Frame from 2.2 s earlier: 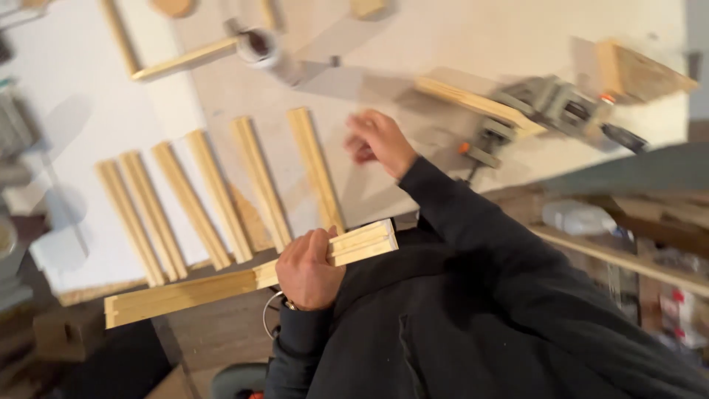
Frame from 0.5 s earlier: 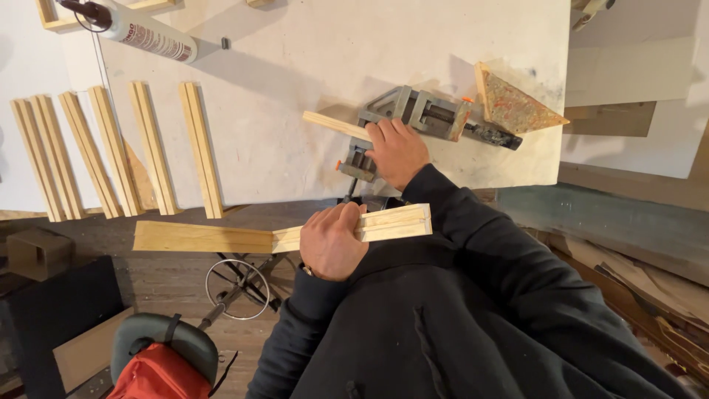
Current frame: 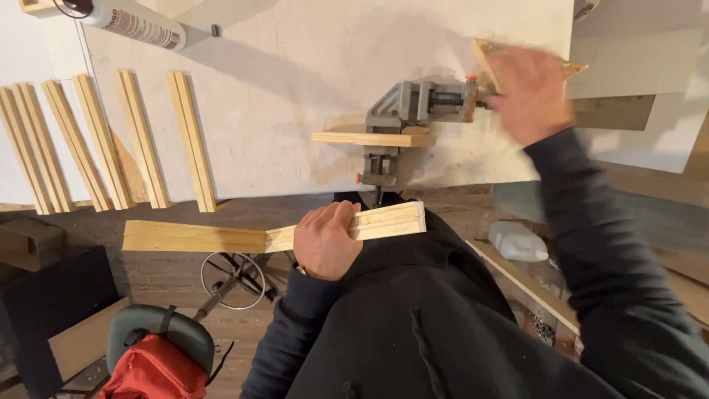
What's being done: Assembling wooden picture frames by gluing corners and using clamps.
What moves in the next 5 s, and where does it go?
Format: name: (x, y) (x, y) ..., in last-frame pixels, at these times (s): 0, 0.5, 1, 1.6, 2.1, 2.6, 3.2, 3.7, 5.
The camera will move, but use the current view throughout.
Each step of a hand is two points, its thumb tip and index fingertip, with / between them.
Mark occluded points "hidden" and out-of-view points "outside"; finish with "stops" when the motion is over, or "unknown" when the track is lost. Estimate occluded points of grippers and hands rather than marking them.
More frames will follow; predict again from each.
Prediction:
L-shaped wooden frame half: (281, 245) (282, 233) (282, 186) (291, 147) (298, 142) (308, 148) (313, 147) (315, 148) (326, 141)
L-shaped wooden frame half: (280, 234) (282, 221) (280, 178) (289, 142) (296, 137) (308, 143) (315, 139) (317, 141) (406, 97)
gray metal corner clamp: (408, 107) (408, 107) (408, 107) (408, 107) (433, 128) (442, 126) stops
short wooden spacer strip: (372, 140) (372, 140) (372, 140) (372, 140) (372, 140) (372, 140) (372, 140) (372, 140) (390, 156)
paint-stained triangular wooden block: (515, 67) (500, 10) hidden hidden hidden hidden hidden hidden hidden
left hand: (359, 208)/(346, 225) (358, 219)/(362, 207) (357, 166)/(359, 160) (394, 177)/(371, 131) (396, 176)/(373, 132) (387, 180)/(377, 135) (337, 153)/(366, 142) (336, 150)/(362, 142) (327, 106)/(350, 94)
right hand: (485, 101)/(495, 60) (528, 27)/outside (463, 196)/(461, 201) (427, 233)/(427, 238) (401, 229)/(398, 229) (401, 230)/(395, 232) (403, 224)/(394, 230) (426, 198)/(448, 179) (446, 169)/(445, 155)

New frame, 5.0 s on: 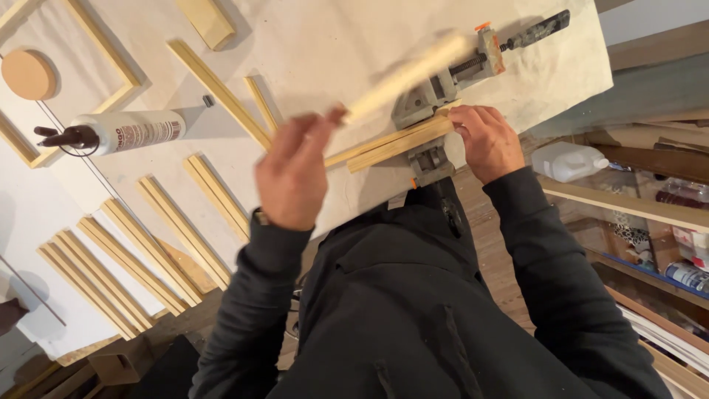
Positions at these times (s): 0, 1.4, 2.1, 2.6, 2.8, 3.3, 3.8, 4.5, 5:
L-shaped wooden frame half: (332, 161) (363, 148) (365, 141) (362, 138) (370, 143) (329, 154) (329, 154) (343, 144) (341, 155)
L-shaped wooden frame half: (393, 84) (316, 18) (318, 19) (318, 19) (318, 19) (318, 19) (323, 15) (314, 31) (314, 31)
short wooden spacer strip: (401, 146) (407, 144) (413, 136) (415, 129) (415, 138) (441, 133) stops
paint-stained triangular wooden block: hidden hidden hidden outside (402, 72) (420, 81) (418, 77) (410, 103) (405, 111)
left hand: (320, 131)/(337, 110) outside unknown
right hand: (460, 130)/(453, 117) (456, 143)/(450, 115) (463, 139)/(470, 107) (473, 133)/(477, 114) (465, 132)/(468, 104) (457, 37)/(453, 24) (402, 23)/(416, 23) (414, 121)/(403, 77) (405, 128)/(394, 95)

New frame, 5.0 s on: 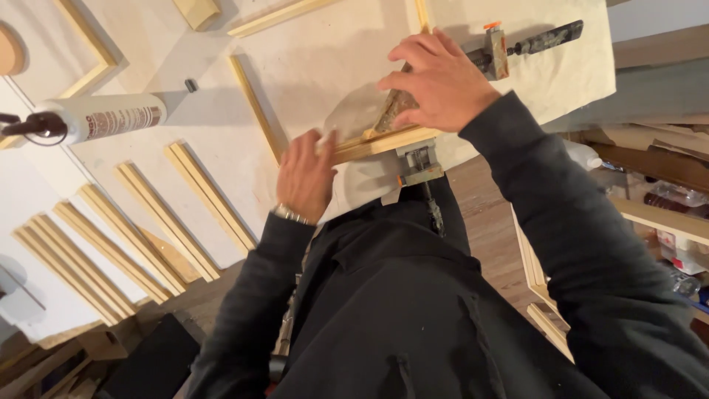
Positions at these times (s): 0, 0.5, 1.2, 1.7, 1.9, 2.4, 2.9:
L-shaped wooden frame half: (327, 152) (320, 179) stops
paint-stained triangular wooden block: (399, 105) (410, 100) (422, 78) stops
left hand: (329, 167)/(333, 132) (344, 187)/(328, 170) (432, 140)/(437, 87) (435, 148)/(439, 102) (434, 148)/(438, 105) (435, 150)/(438, 108) (430, 145)/(404, 69)
right hand: (397, 123)/(388, 88) (469, 171)/(471, 167) (419, 219)/(440, 205) (444, 205)/(434, 210) (445, 205)/(430, 213) (423, 205)/(430, 211) (418, 203)/(429, 205)

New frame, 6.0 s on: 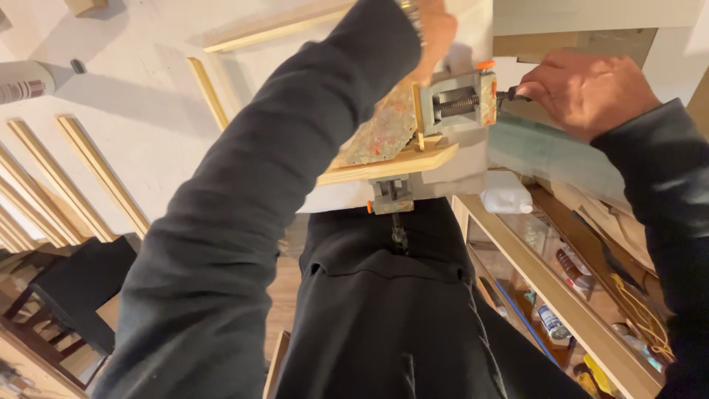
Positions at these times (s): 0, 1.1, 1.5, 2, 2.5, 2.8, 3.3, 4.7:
L-shaped wooden frame half: (211, 98) (211, 98) (211, 98) (334, 158) (328, 158) (332, 158) (324, 158) (307, 150)
gray metal corner clamp: (432, 113) (438, 110) (455, 120) (461, 111) (463, 107) (470, 116) (470, 116) (446, 112)
short wooden spacer strip: (388, 167) (388, 167) (388, 167) (388, 167) (388, 167) (388, 167) (377, 138) (399, 161)
left hand: (426, 94)/(417, 41) (418, 117)/(439, 64) (342, 126)/(328, 132) (321, 159)/(332, 147) (316, 161)/(332, 153) (317, 162)/(332, 155) (320, 167)/(329, 161) (310, 162)/(314, 153)
right hand: (525, 89)/(541, 89) (518, 97)/(535, 78) (494, 218)/(518, 205) (410, 234)/(404, 229) (404, 224)/(411, 222) (406, 226)/(458, 210) (403, 191)/(470, 160) (423, 229)/(440, 230)

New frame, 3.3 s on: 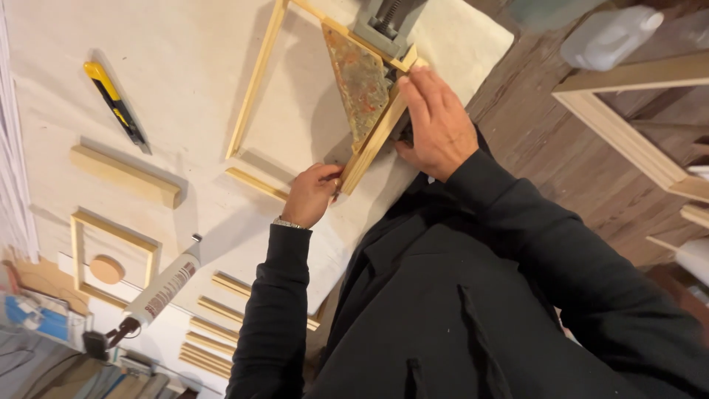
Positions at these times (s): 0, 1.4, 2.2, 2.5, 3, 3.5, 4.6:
gray metal corner clamp: (382, 44) (386, 62) (394, 64) (392, 60) (387, 64) (386, 58) (401, 62)
right hand: (397, 147)/(406, 76) (459, 164)/(481, 153) (453, 160)/(473, 157) (450, 161)/(464, 159) (456, 160)/(464, 168) (466, 161)/(479, 148) (453, 98)/(482, 87)

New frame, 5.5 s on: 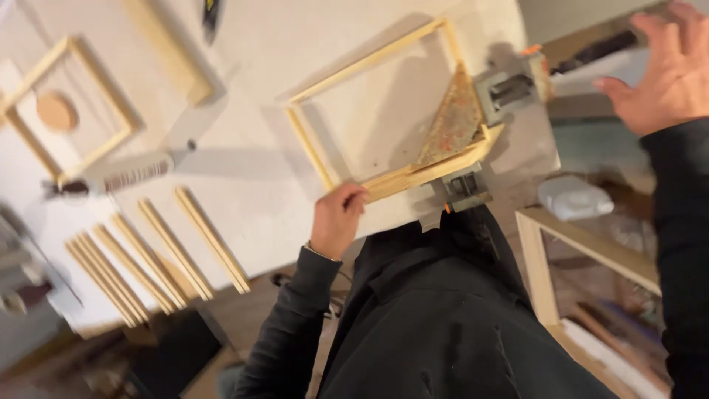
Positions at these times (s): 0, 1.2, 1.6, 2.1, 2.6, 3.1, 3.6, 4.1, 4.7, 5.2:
L-shaped wooden frame half: (366, 185) (361, 220) (358, 228) (335, 245) (295, 267) (274, 262) stops
L-shaped wooden frame half: (382, 53) (423, 84) (428, 130) (379, 142) (292, 162) (253, 174) stops
gray metal corner clamp: (487, 105) (496, 165) (484, 216) (468, 209) (411, 164) (410, 154) (423, 142) (429, 131) (409, 141) (386, 167)
short wooden spacer strip: (432, 173) (413, 195) (407, 230) (387, 242) (332, 255) (296, 268) stops
paint-stained triangular wooden block: (454, 124) (458, 162) (456, 213) (432, 212) (367, 196) (340, 201) stops
small dark strip of V-nails: (192, 144) (192, 144) (192, 144) (192, 144) (192, 144) (192, 144) (192, 144) (231, 195) (298, 246) (334, 265)
left hand: (365, 197)/(366, 193) (468, 260)/(462, 258) (430, 281)/(424, 287) (437, 273)/(431, 285) (432, 246)/(428, 258) (375, 278)/(376, 277) (241, 164)/(226, 154) (247, 187)/(241, 180) (318, 231)/(316, 219) (353, 246)/(348, 234)
right hand: (610, 78)/(639, 43) (587, 155)/(601, 134) (548, 231)/(560, 219) (544, 206)/(553, 188) (484, 129)/(481, 115) (477, 128)/(482, 100) (497, 123)/(512, 91) (517, 103)/(518, 85) (492, 111)/(501, 79) (373, 232)/(368, 222)

